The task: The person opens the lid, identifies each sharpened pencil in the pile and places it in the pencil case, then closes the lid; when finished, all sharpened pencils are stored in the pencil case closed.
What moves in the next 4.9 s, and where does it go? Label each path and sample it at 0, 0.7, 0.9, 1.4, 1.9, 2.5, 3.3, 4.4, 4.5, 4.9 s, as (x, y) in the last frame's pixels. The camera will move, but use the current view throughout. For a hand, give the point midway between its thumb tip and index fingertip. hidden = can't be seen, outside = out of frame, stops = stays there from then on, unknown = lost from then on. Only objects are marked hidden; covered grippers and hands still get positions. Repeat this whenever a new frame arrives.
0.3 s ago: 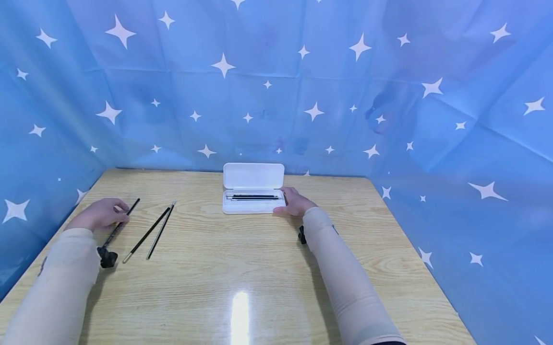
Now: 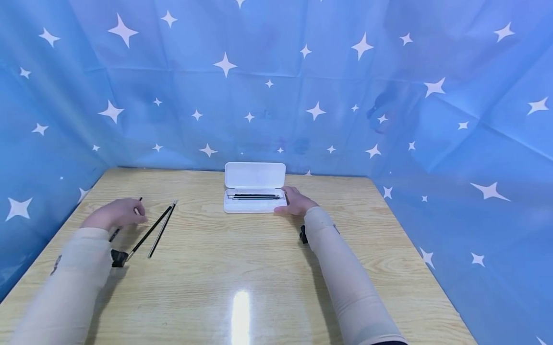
right hand: (284, 198) (284, 198) (284, 198) (284, 198) (284, 199) (284, 199) (286, 195) (290, 174) (291, 176) (291, 182)

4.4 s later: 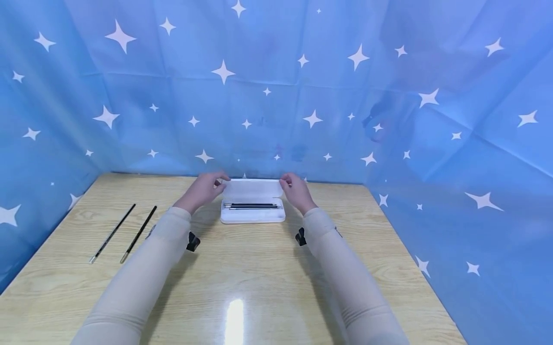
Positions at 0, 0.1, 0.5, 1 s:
left hand: (234, 184) (233, 185) (231, 192) (234, 196)
right hand: (287, 181) (287, 183) (288, 189) (282, 198)

